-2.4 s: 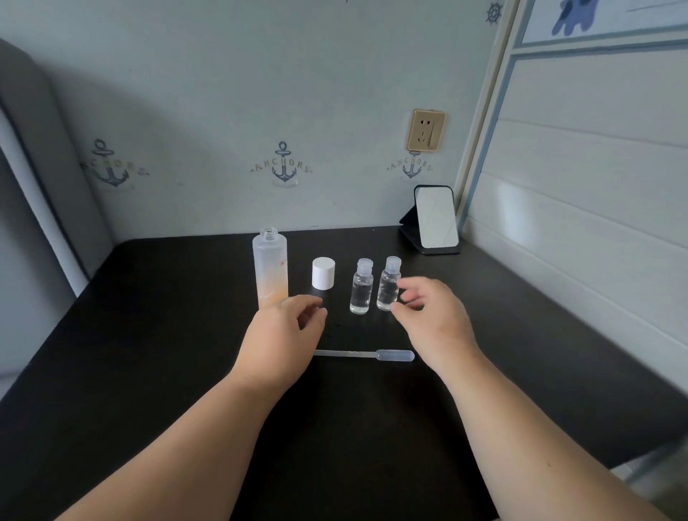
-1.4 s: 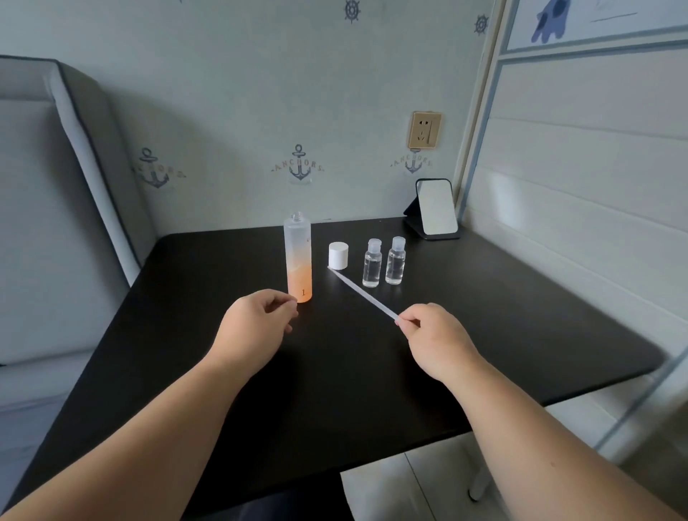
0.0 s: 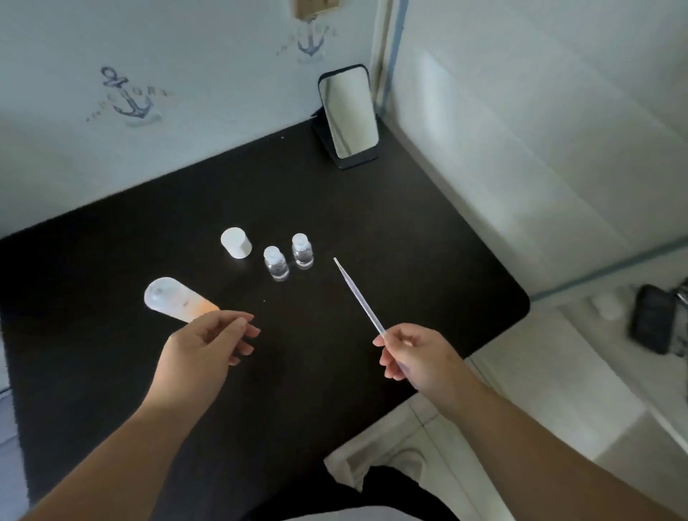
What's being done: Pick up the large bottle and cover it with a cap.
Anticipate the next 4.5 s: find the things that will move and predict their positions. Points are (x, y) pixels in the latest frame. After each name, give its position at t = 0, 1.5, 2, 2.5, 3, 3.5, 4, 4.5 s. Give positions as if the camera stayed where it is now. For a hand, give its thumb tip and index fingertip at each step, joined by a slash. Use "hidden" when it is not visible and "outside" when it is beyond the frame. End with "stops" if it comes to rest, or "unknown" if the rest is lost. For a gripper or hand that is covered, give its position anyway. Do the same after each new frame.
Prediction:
clear plastic dropper: (372, 316) outside outside outside hidden hidden outside outside
left hand: (237, 321)/(252, 318) outside outside outside outside outside outside outside
right hand: (386, 339)/(375, 347) outside outside outside unknown

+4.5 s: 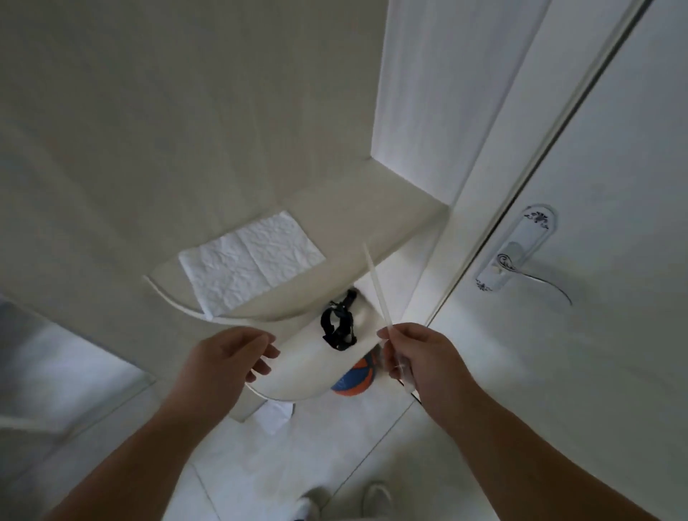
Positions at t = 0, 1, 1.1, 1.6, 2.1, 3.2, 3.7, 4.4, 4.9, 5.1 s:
clear plastic dropper: (387, 317) (266, 250) (266, 251) (269, 256) (269, 256) hidden hidden hidden hidden hidden
left hand: (262, 340)/(275, 339) (136, 404)/(153, 393) (135, 406)/(152, 395) (114, 450)/(129, 435) outside outside outside outside outside outside
right hand: (390, 335)/(379, 342) (277, 252)/(275, 251) (279, 253)/(273, 243) (239, 295)/(228, 295) (164, 418)/(154, 431) outside outside outside outside outside

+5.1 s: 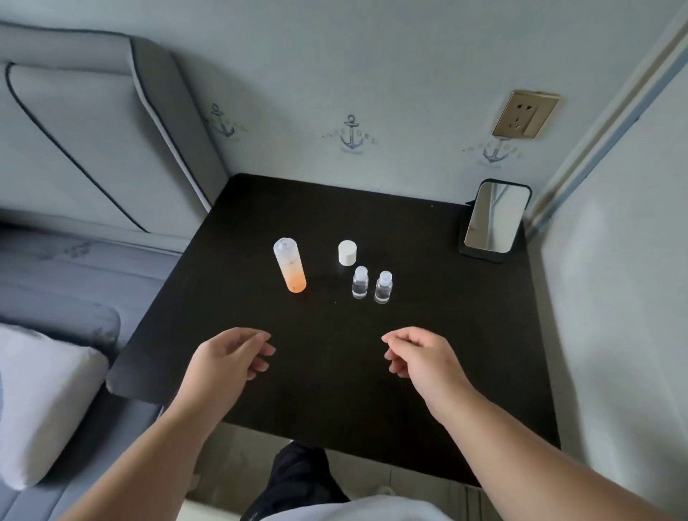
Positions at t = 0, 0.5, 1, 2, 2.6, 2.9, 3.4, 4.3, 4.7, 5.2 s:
large frosted bottle with orange bottom: (290, 266) (290, 266) (290, 261) (305, 241) (313, 253) (315, 250) (318, 248) stops
white bottle cap: (347, 254) (347, 254) (344, 251) (328, 213) (326, 226) (333, 221) (334, 220) (336, 222) (338, 228) (333, 238)
left hand: (259, 338)/(269, 336) (262, 269)/(263, 256) (295, 269)/(296, 245) (314, 246)/(308, 236) (320, 257)/(316, 243) (324, 254)/(323, 237) (325, 251)/(322, 236) (326, 252)/(324, 240) (327, 255)/(325, 241) (331, 256)/(327, 239)
right hand: (388, 337)/(380, 340) (336, 261)/(330, 262) (338, 247)/(338, 233) (334, 206)/(325, 187) (332, 218)/(318, 204) (321, 209)/(326, 198) (330, 217)/(328, 196) (334, 216)/(325, 200) (335, 225)/(328, 209) (359, 226)/(360, 213)

